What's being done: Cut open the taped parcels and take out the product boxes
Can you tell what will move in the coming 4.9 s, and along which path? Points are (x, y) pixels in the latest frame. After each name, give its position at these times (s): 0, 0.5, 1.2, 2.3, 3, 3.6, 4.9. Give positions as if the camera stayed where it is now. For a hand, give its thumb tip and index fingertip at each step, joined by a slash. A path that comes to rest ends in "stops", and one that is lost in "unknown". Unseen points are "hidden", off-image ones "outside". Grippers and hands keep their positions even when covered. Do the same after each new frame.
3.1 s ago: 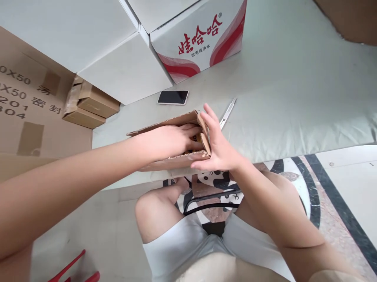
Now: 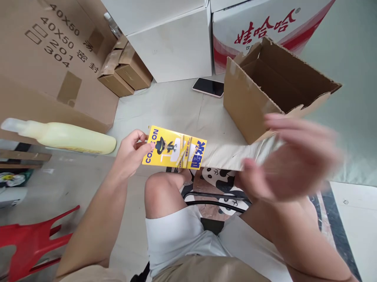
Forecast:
yellow product box: (175, 149) (194, 141) (188, 106) hidden (220, 199) (221, 193) (294, 22)
left hand: (159, 146)/(142, 145) (183, 122)/(175, 118) (182, 127)/(176, 105) (203, 153)/(224, 140) (207, 164)/(235, 157) (214, 150)/(227, 151) (209, 132)/(209, 139)
right hand: (222, 157)/(231, 118) (211, 151)/(211, 126) (191, 119)/(199, 104) unknown

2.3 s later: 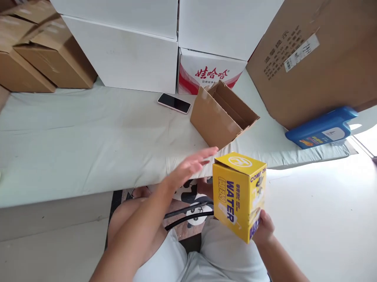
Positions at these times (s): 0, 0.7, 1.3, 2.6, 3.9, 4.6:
brown cardboard parcel: (221, 116) (221, 116) (221, 116) (221, 116) (258, 106) (252, 94)
yellow product box: hidden (227, 201) (223, 197) (235, 81) stops
left hand: (200, 164)/(212, 151) (209, 173)/(223, 163) (208, 159)/(213, 160) (188, 145)/(187, 153) (182, 147)/(184, 154) (180, 142)/(183, 149)

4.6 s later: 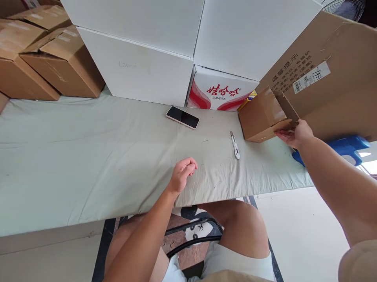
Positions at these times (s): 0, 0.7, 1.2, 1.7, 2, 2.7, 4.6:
brown cardboard parcel: (266, 116) (261, 101) (253, 104) stops
brown cardboard parcel: (66, 63) (66, 63) (66, 63) (66, 63) (72, 66) (177, 147) (227, 177)
left hand: (194, 165)/(195, 171) (194, 163)/(194, 169) (184, 153)/(186, 163) (149, 183)/(148, 181) (135, 181)/(136, 178) (90, 172)/(87, 168) (199, 181)/(191, 166)
right hand: (294, 121)/(285, 123) (279, 104)/(268, 106) (224, 108)/(224, 108) (93, 106)/(90, 95) (54, 88)/(56, 72) (195, 149)/(189, 136) unknown

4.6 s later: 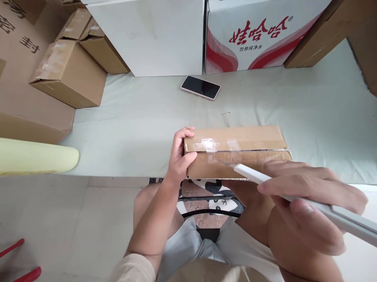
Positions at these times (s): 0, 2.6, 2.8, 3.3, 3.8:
brown cardboard parcel: (236, 152) (229, 151) (227, 152) (241, 164) (235, 155)
white Super Meal product box: hidden (229, 152) (229, 152) (236, 165) hidden
left hand: (197, 154)/(191, 138) (167, 151)/(184, 155) (148, 141)/(160, 149) (238, 175)/(245, 179) unknown

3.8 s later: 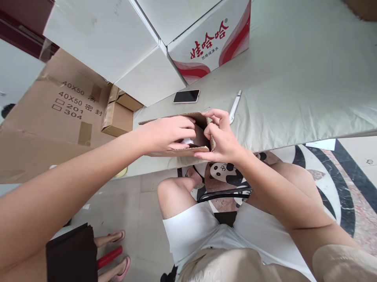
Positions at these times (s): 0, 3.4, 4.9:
brown cardboard parcel: (180, 136) (194, 108) (194, 108)
white Super Meal product box: hidden (178, 172) (299, 95)
right hand: (193, 158)/(205, 140) (179, 151)/(191, 146) (353, 96)/(330, 98)

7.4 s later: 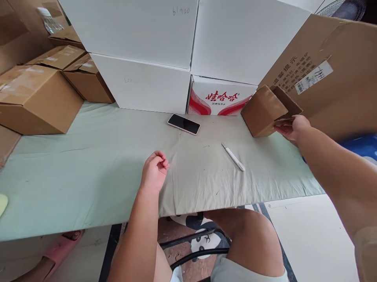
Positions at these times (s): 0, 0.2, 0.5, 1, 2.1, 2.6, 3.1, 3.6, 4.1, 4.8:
brown cardboard parcel: (268, 111) (263, 109) (257, 105) stops
brown cardboard parcel: (38, 100) (38, 100) (38, 100) (38, 100) (39, 110) (36, 130) (36, 130) (37, 130) (79, 148) (153, 180)
left hand: (164, 161)/(161, 156) (163, 159)/(159, 156) (161, 160)/(158, 157) (133, 170)/(133, 166) (102, 179)/(101, 180) (115, 173)/(112, 176) (111, 172)/(107, 175) (109, 174)/(105, 176) (92, 180)/(91, 181) (141, 175)/(137, 158)

